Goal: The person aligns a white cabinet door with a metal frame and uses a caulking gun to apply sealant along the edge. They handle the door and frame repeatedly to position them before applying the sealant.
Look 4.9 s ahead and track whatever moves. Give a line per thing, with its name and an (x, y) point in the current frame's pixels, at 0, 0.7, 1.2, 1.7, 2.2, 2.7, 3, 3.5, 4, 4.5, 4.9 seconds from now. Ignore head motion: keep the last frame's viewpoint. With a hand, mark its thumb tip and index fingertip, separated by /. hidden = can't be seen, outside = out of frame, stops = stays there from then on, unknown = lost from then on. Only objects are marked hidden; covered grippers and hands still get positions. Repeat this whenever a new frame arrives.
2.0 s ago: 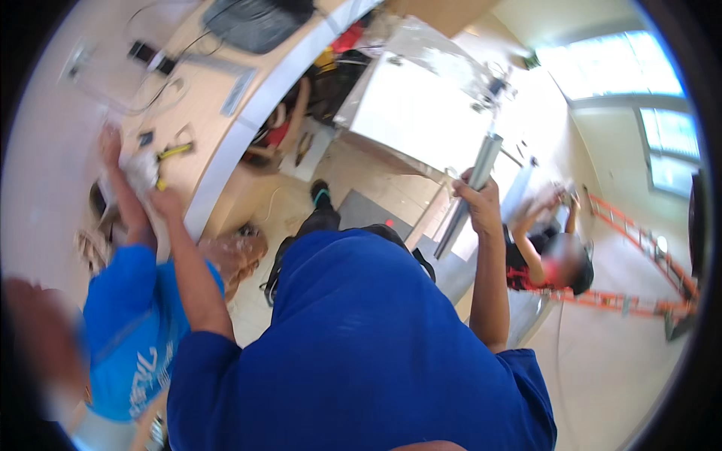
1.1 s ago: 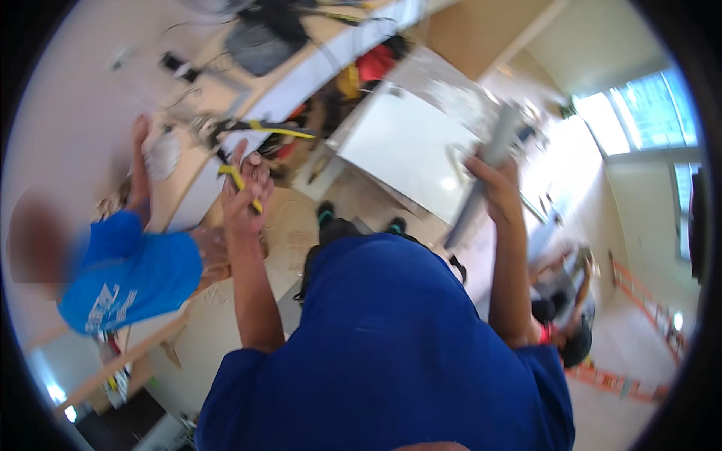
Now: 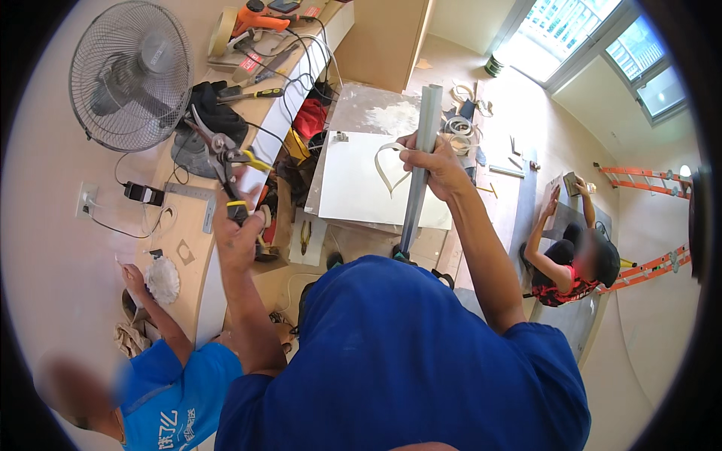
yellow-handled tin snips: (227, 161) (382, 208) (393, 194) (417, 202) (420, 201) (419, 203) (416, 206) (227, 216) (176, 248) (182, 237) (182, 237)
grey metal profile: (421, 167) (430, 187) (450, 166) (454, 179) (447, 181) (441, 179) (438, 177) (453, 182) (455, 200) (449, 206) (466, 212)
white edge-banding strip: (378, 163) (408, 171) (425, 159) (432, 184) (427, 176) (417, 174) (424, 177) (434, 182) (426, 199) (420, 191) (451, 201)
white edge-banding strip: hidden hidden hidden hidden hidden hidden hidden hidden (429, 192) (424, 188) (453, 199)
left hand: (257, 214)/(253, 202) (346, 252)/(387, 225) (378, 229)/(391, 217) (399, 230)/(412, 221) (401, 233)/(414, 223) (401, 234)/(416, 224) (401, 241)/(415, 231) (246, 231)/(220, 224) (193, 256)/(165, 245) (295, 200)/(289, 187) (434, 213)/(434, 207)
right hand: (402, 156)/(403, 146) (415, 167)/(420, 158) (431, 159)/(431, 148) (437, 172)/(434, 160) (435, 181)/(432, 162) (431, 180)/(434, 164) (426, 182)/(426, 166) (444, 172)/(446, 163) (452, 186)/(455, 173) (469, 189)/(468, 173) (487, 194)/(482, 177)

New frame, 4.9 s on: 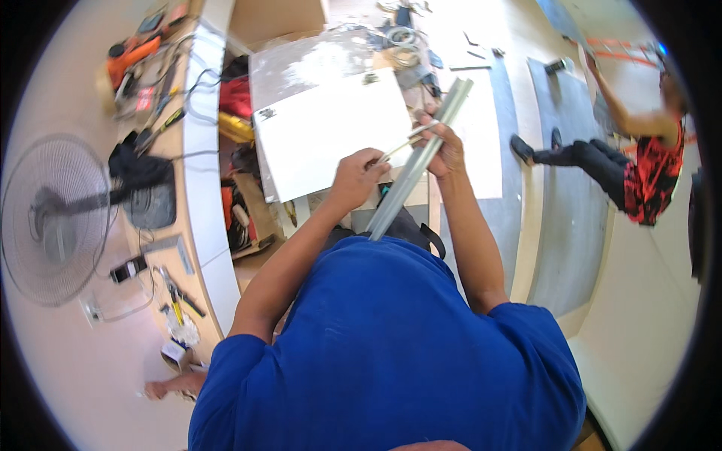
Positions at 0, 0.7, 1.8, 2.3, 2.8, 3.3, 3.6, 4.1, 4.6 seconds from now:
grey metal profile: (422, 157) (454, 140) (504, 213) (534, 207) (551, 195) (472, 100) (432, 89) (411, 86) (418, 68)
white cabinet door with hinges: (333, 130) (333, 130) (333, 130) (333, 130) (333, 130) (333, 130) (333, 130) (334, 142) (346, 136)
white edge-banding strip: (400, 147) (384, 133) (360, 172) (377, 163) (335, 184) (327, 196) (367, 211) (412, 183) (403, 210)
white edge-banding strip: (403, 143) (385, 129) (362, 169) (379, 160) (335, 181) (323, 196) (365, 209) (410, 181) (400, 207)
left hand: (387, 167)/(386, 157) (387, 137)/(382, 138) (362, 174)/(360, 172) (375, 166)/(374, 171) (341, 169)/(337, 176) (329, 187)/(335, 189) (365, 200)/(371, 203) (402, 171)/(409, 176) (395, 197)/(399, 202)
right hand: (440, 128)/(430, 106) (469, 103)/(465, 101) (525, 189)/(532, 188) (545, 189)/(555, 179) (542, 175)/(544, 170) (444, 93)/(447, 92) (406, 78)/(407, 73) (388, 74)/(385, 72) (388, 66)/(389, 65)

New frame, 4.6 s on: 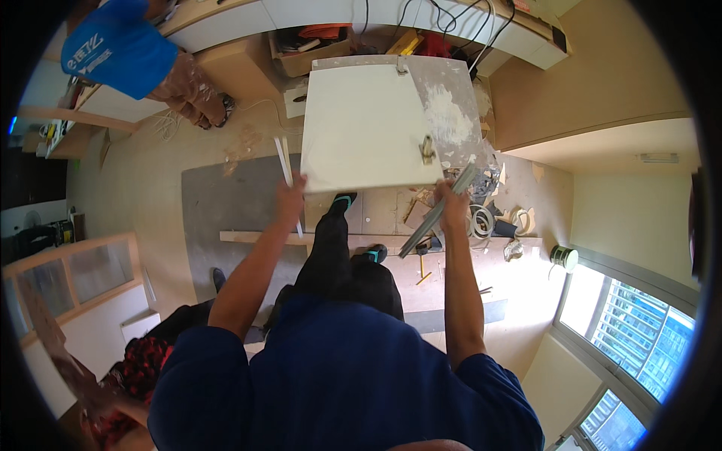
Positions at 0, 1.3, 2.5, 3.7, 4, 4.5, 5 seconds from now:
grey metal profile: (439, 210) (461, 41) (448, 16) (445, 25) stops
white cabinet door with hinges: (368, 126) (369, 17) (371, 9) (368, 15) (368, 17) (361, 22) (361, 16)
white edge-banding strip: (290, 180) outside outside outside outside outside outside
white edge-banding strip: (293, 178) outside outside outside outside outside outside
left hand: (302, 171)/(299, 179) outside outside outside outside outside outside
right hand: (441, 178)/(442, 180) (452, 7)/(455, 18) outside outside/(443, 0) stops

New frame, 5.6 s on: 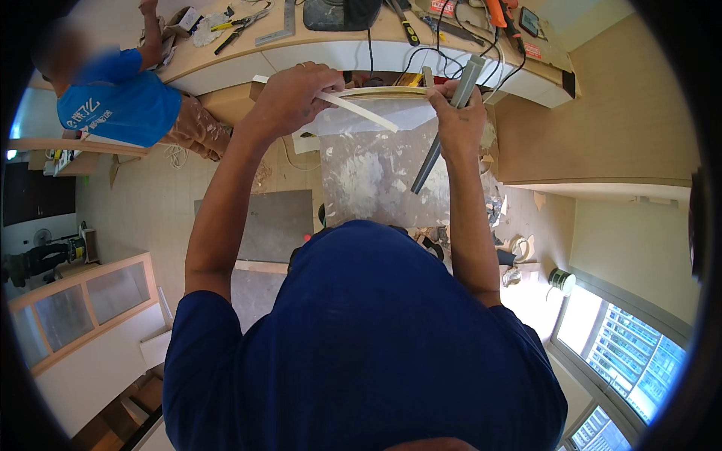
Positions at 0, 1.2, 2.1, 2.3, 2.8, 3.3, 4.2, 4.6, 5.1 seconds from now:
white edge-banding strip: (327, 97) (331, 96) (340, 103) (340, 104) (342, 114) (346, 118) (345, 117) (346, 113) (338, 98)
left hand: (324, 100)/(338, 84) (326, 99)/(339, 86) (333, 104)/(337, 96) (332, 108)/(336, 98) (333, 112)/(337, 104) (337, 121)/(343, 109) (334, 118)/(338, 110) (332, 112)/(337, 102) (336, 105)/(337, 91)
right hand: (430, 91)/(443, 87) (427, 95)/(442, 85) (428, 93)/(445, 89) (428, 95)/(446, 90) (428, 99)/(446, 95) (427, 106)/(446, 102) (425, 109)/(444, 105) (432, 103)/(444, 103) (429, 100)/(440, 98)

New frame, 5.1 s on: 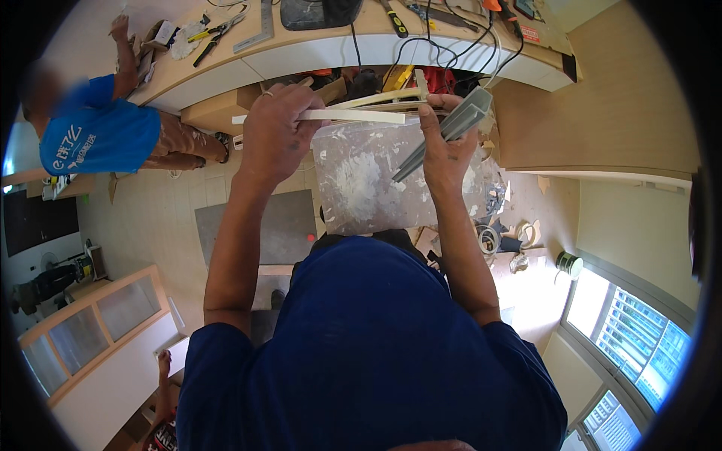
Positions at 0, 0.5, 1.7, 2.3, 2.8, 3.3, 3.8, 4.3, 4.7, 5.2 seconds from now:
white cabinet door with hinges: (347, 116) (348, 117) (348, 117) (345, 118) (344, 121) (342, 121) (341, 124) (357, 122) (361, 123) (363, 122)
white edge-banding strip: (350, 103) (351, 109) (350, 110) (346, 110) (342, 113) (341, 113) (340, 115) (356, 114) (360, 116) (362, 114)
white edge-banding strip: (320, 114) (327, 131) (329, 141) (326, 151) (319, 157) (313, 95) (307, 114) (293, 119) (292, 122) (285, 126)
left hand: (319, 121)/(318, 107) (315, 130)/(330, 115) (312, 131)/(338, 115) (313, 145)/(334, 121) (310, 152)/(329, 122) (300, 121)/(312, 77) (300, 118)/(309, 105) (287, 126)/(296, 112) (291, 125)/(301, 110) (284, 134)/(292, 120)
right hand: (422, 106)/(434, 101) (421, 107)/(434, 102) (420, 103)/(437, 99) (417, 102)/(435, 96) (418, 104)/(438, 97) (420, 107)/(435, 99) (419, 108)/(434, 96) (423, 109)/(462, 93) (421, 116)/(455, 98) (417, 114)/(451, 97)

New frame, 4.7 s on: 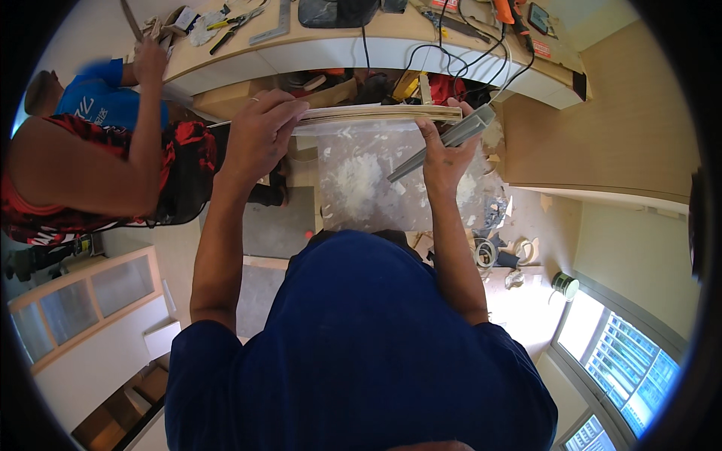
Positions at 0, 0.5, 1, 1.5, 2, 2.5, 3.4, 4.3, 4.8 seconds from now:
white edge-banding strip: (296, 113) (289, 116) (275, 116) (268, 117) (208, 133) (208, 129) (276, 141) (244, 95) (265, 108)
left hand: (294, 115)/(305, 102) (287, 123)/(296, 111) (276, 122)/(284, 111) (268, 123)/(276, 111) (213, 134)/(219, 124) (213, 131)/(220, 122) (275, 128)/(280, 116) (272, 117)/(272, 109) (277, 112)/(276, 106)

